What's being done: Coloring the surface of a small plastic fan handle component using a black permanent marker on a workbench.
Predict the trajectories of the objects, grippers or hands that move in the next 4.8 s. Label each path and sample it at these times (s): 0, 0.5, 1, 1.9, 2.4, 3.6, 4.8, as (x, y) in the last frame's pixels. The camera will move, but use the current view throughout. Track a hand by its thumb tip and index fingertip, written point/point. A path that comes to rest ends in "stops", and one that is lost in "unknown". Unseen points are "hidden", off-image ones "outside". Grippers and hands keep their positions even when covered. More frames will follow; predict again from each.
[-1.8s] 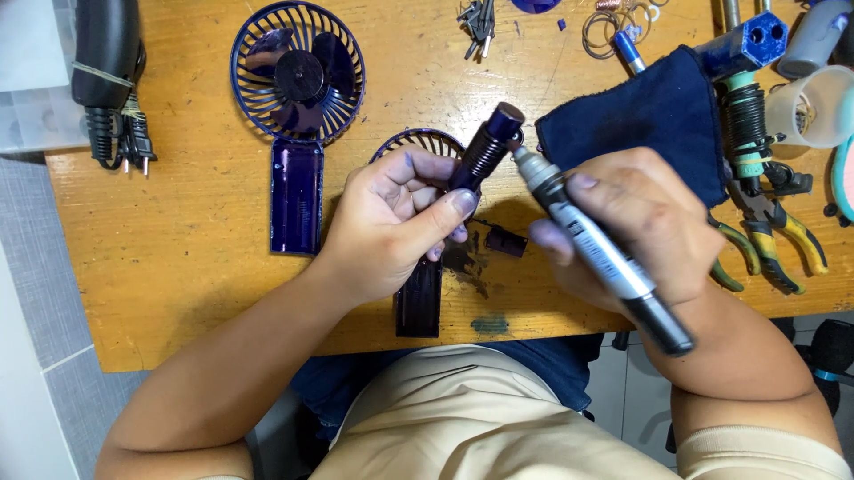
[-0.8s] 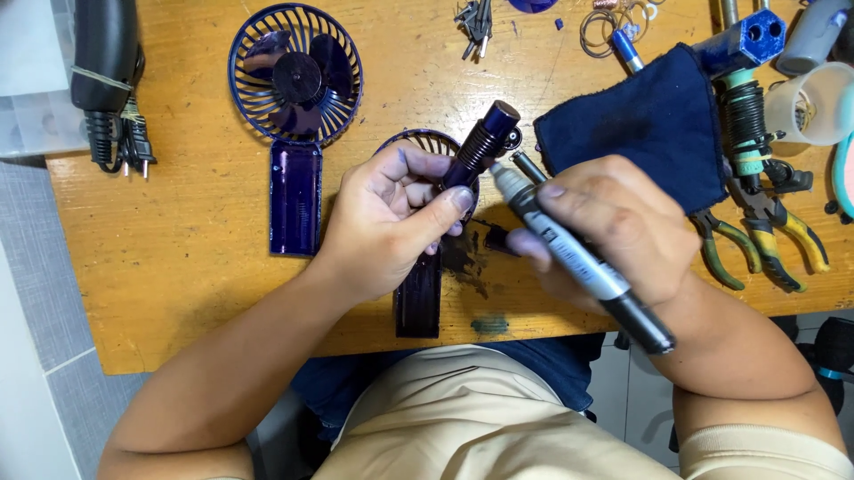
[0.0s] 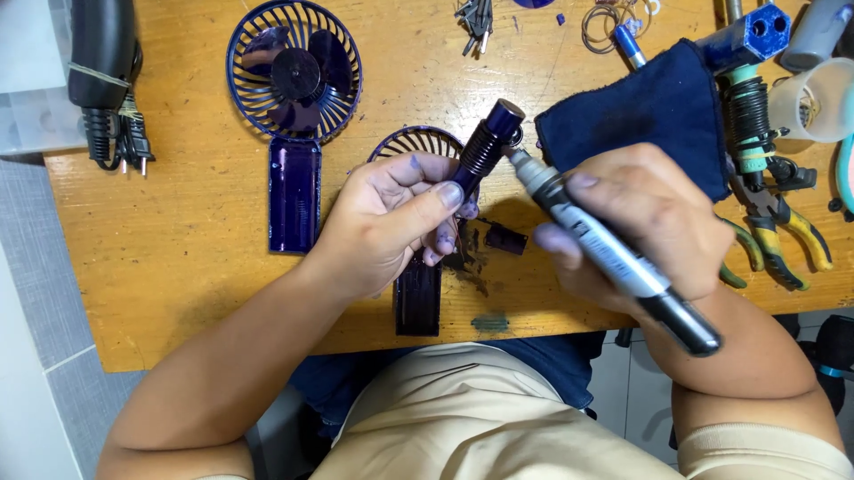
black and grey permanent marker: (611, 252) (620, 248) (611, 256) (598, 276) (615, 268) (608, 255) (609, 235)
purple cylindrical fan handle part with coil: (484, 149) (482, 153) (481, 154) (477, 164) (480, 162) (477, 142) (474, 135)
left hand: (453, 192)/(466, 178) (450, 192)/(464, 189) (450, 191)/(464, 195) (445, 192)/(463, 202) (447, 193)/(467, 198) (449, 185)/(458, 178) (448, 173)/(454, 176)
right hand: (545, 226)/(576, 203) (552, 221)/(585, 180) (545, 218)/(581, 190) (528, 256)/(557, 224) (544, 230)/(579, 200) (549, 241)/(576, 206) (548, 214)/(577, 174)

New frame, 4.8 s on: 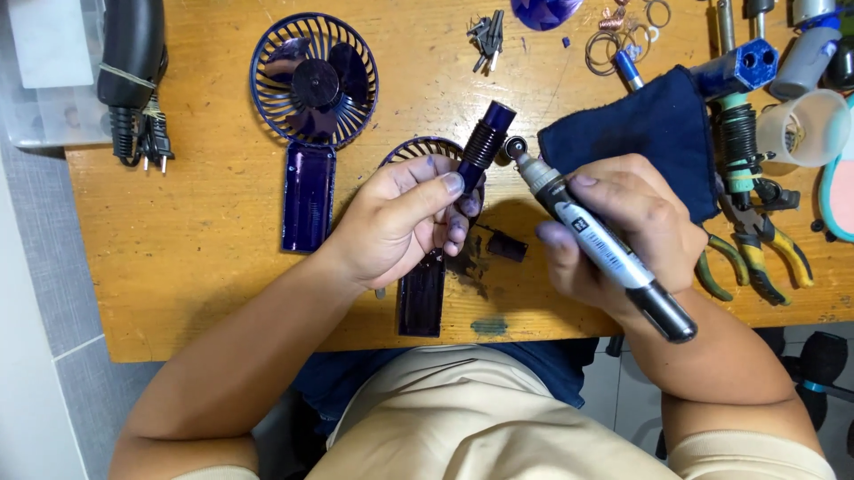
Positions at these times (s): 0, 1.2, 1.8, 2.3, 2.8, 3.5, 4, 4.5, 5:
black and grey permanent marker: (606, 247) (579, 255) (577, 259) (584, 266) (597, 262) (598, 266) (586, 267) (582, 268) (602, 250)
purple cylindrical fan handle part with coil: (482, 148) (488, 146) (487, 152) (485, 154) (483, 158) (487, 165) (485, 159) stops
left hand: (456, 183)/(461, 185) (462, 191)/(461, 180) (462, 196)/(465, 189) (460, 191)/(482, 192) (456, 192)/(477, 201) (459, 195)/(482, 207) (459, 195)/(474, 200) (462, 194)/(466, 194) (472, 203)/(458, 183)
right hand: (550, 225)/(578, 190) (521, 235)/(548, 212) (517, 242)/(546, 207) (531, 249)/(549, 228) (544, 213)/(570, 197) (543, 233)/(571, 218) (532, 241)/(555, 222) (517, 240)/(545, 216) (552, 232)/(572, 207)

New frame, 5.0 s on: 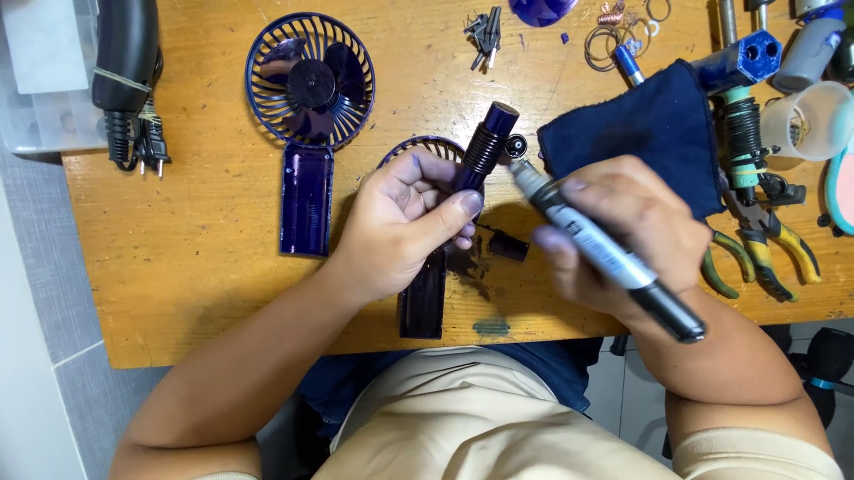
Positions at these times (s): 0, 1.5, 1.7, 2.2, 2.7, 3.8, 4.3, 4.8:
black and grey permanent marker: (604, 249) (631, 240) (617, 254) (611, 256) (610, 262) (585, 258) (590, 266) (657, 255)
purple cylindrical fan handle part with coil: (483, 152) (488, 167) (492, 166) (495, 172) (492, 168) (483, 150) (490, 155) (489, 163)
left hand: (471, 204)/(457, 183) (463, 200)/(470, 198) (462, 197)/(470, 198) (479, 212)/(457, 192) (478, 215)/(451, 185) (456, 188)/(443, 167) (451, 180)/(464, 185) (454, 189)/(472, 205)
right hand: (553, 231)/(573, 206) (567, 213)/(587, 185) (550, 234)/(573, 211) (549, 231)/(569, 210) (556, 243)/(570, 228) (527, 253)/(548, 234) (531, 258)/(555, 230) (599, 229)/(625, 199)

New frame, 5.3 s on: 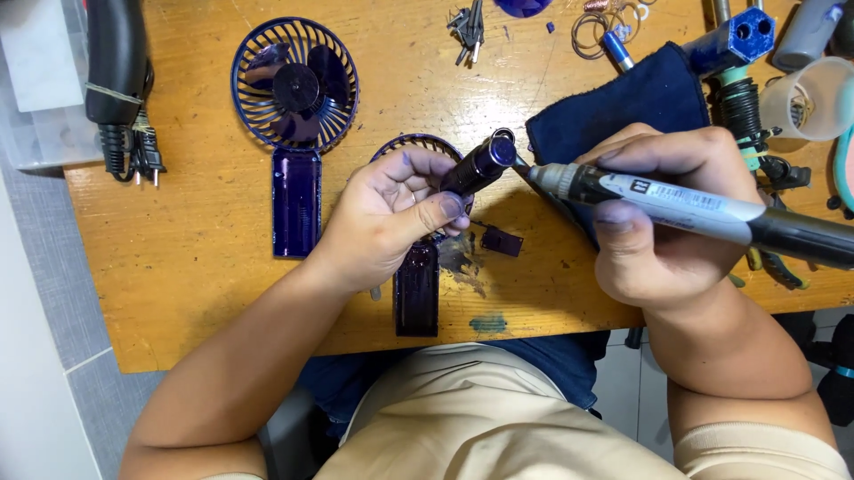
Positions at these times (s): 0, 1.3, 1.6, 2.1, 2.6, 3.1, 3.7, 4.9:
black and grey permanent marker: (691, 211) (682, 200) (683, 203) (683, 201) (678, 182) (677, 181) (676, 184) (695, 199)
purple cylindrical fan handle part with coil: (476, 168) (480, 172) (479, 170) (476, 173) (480, 177) (481, 179) (486, 182) (468, 191)
left hand: (455, 205)/(450, 173) (461, 209)/(443, 173) (460, 209)/(438, 178) (459, 201)/(425, 194) (456, 202)/(425, 198) (449, 204)/(433, 204) (443, 206)/(438, 206) (440, 215)/(453, 187)
right hand: (608, 200)/(625, 161) (597, 195)/(607, 167) (594, 198)/(604, 167) (596, 203)/(609, 168) (617, 187)/(609, 160) (622, 194)/(612, 165) (623, 199)/(615, 167) (642, 213)/(638, 154)

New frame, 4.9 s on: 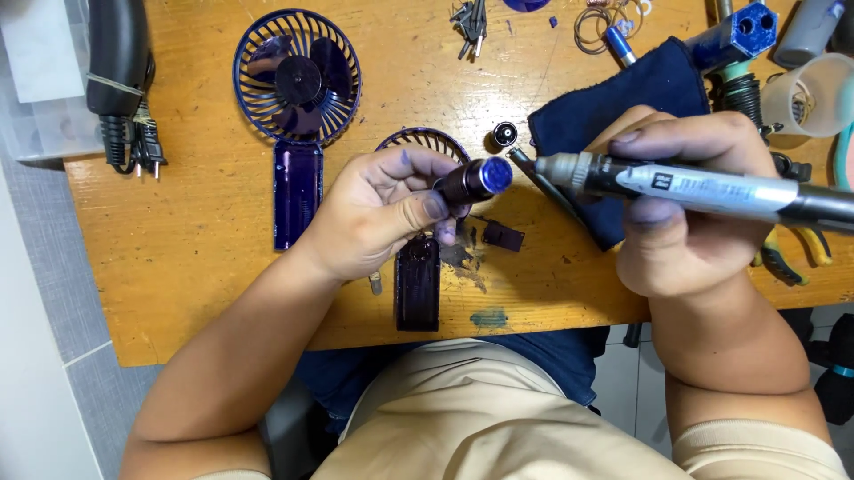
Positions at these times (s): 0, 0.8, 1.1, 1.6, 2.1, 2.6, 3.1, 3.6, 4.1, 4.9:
black and grey permanent marker: (697, 189) (685, 217) (685, 197) (687, 179) (679, 169) (611, 147) (604, 177) (680, 219) (659, 224) (655, 243)
purple cylindrical fan handle part with coil: (470, 184) (481, 189) (482, 181) (481, 165) (487, 164) (483, 159) (493, 178) (471, 163) stops
left hand: (442, 207)/(454, 180) (442, 206)/(457, 182) (446, 201)/(454, 175) (450, 199)/(437, 165) (464, 194)/(441, 172) (457, 199)/(439, 167) (460, 207)/(476, 166) (441, 179)/(458, 143) stops
right hand: (645, 203)/(640, 146) (610, 233)/(595, 169) (615, 209)/(612, 155) (618, 188)/(612, 145) (624, 181)/(614, 137) (554, 169)/(587, 104) (538, 194)/(561, 141) (592, 225)/(601, 158) (572, 228)/(579, 165) (565, 241)/(562, 184)

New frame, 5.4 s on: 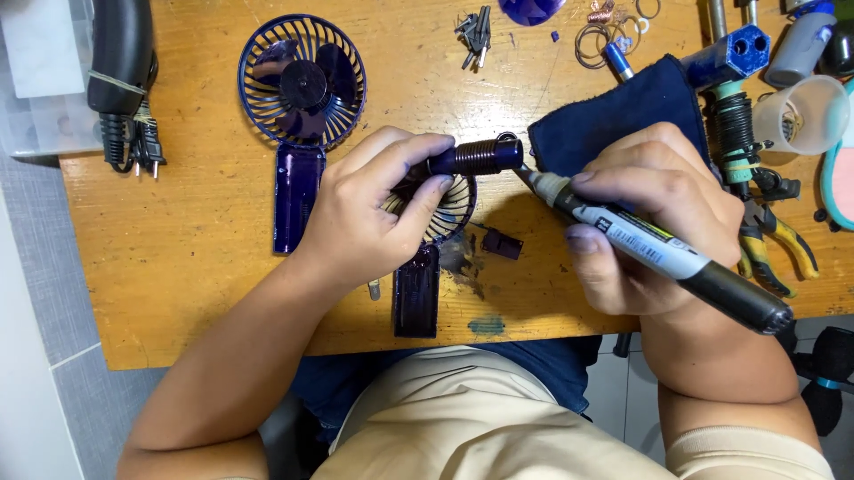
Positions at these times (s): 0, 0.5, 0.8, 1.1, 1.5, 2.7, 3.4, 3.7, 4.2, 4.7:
black and grey permanent marker: (650, 249) (639, 242) (645, 239) (668, 233) (671, 221) (682, 225) (660, 250) (662, 242) (667, 240) (693, 227)
purple cylindrical fan handle part with coil: (474, 159) (474, 159) (476, 164) (477, 164) (479, 171) (485, 185) (483, 185) (489, 181) (485, 177) (481, 178)
left hand: (442, 176)/(446, 145) (438, 176)/(442, 145) (436, 177)/(448, 146) (432, 173)/(444, 147) (432, 171)/(447, 152) (457, 218)/(467, 190) (466, 219)/(474, 191) (471, 220)/(469, 188) (471, 216)/(462, 184) (454, 204)/(457, 168)
right hand: (577, 227)/(584, 187) (573, 220)/(580, 174) (575, 213)/(582, 171) (584, 212)/(589, 178) (589, 198)/(596, 162) (617, 223)/(629, 157) (585, 243)/(597, 183) (595, 234)/(602, 176) (598, 230)/(605, 174) (616, 207)/(615, 168)

